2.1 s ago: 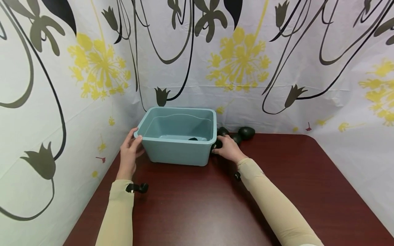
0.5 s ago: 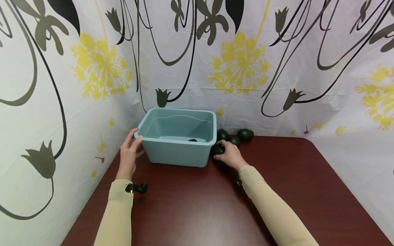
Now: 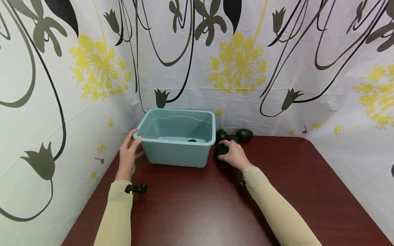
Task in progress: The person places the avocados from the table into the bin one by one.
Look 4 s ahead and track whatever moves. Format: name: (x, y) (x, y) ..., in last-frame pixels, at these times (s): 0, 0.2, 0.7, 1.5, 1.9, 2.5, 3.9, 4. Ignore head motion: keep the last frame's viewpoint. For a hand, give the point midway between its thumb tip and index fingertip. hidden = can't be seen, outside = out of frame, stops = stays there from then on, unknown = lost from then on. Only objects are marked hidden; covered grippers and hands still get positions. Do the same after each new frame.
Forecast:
dark green avocado: (221, 151) (222, 150) (225, 147) (230, 140) (231, 138) (232, 132) (222, 111) (221, 109)
right hand: (222, 150) (223, 149) (225, 146) (230, 139) (230, 137) (231, 132) (221, 110) (220, 108)

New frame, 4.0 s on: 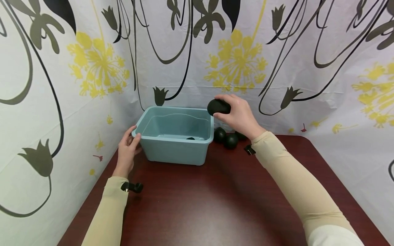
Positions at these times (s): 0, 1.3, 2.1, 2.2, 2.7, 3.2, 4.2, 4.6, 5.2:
dark green avocado: (219, 107) (197, 90) (177, 88) (176, 88) (172, 97) (171, 105) (177, 135) stops
right hand: (218, 106) (194, 88) (175, 88) (173, 88) (170, 96) (169, 105) (175, 101) (187, 98) (199, 101)

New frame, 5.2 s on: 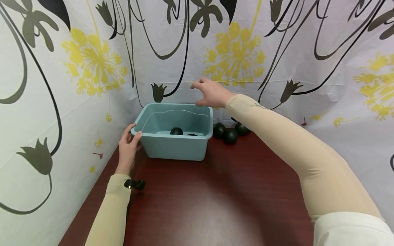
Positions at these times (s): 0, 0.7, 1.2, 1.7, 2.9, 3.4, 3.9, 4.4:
right hand: (197, 97) (221, 101) (230, 110) (234, 120) (232, 134) (233, 139) (234, 139) (236, 137)

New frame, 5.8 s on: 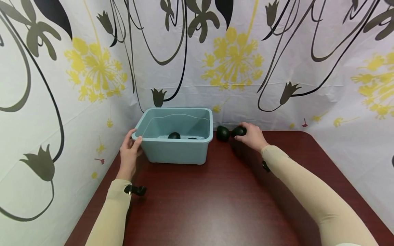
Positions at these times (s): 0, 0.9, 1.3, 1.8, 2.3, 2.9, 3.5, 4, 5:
dark green avocado: (239, 133) (242, 117) (240, 107) (231, 93) (224, 73) (210, 61) (192, 71) (191, 75) (169, 133)
right hand: (240, 131) (243, 116) (241, 106) (232, 91) (225, 70) (211, 58) (192, 67) (191, 72) (205, 78)

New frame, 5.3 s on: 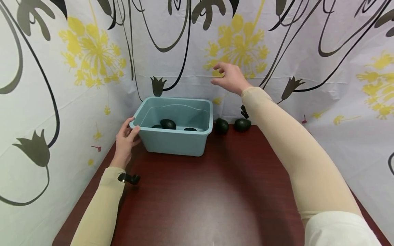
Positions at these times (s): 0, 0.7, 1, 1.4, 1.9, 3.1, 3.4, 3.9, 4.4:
right hand: (216, 74) (224, 83) (226, 89) (229, 95) (230, 108) (224, 122) (223, 123) (223, 125) (225, 127)

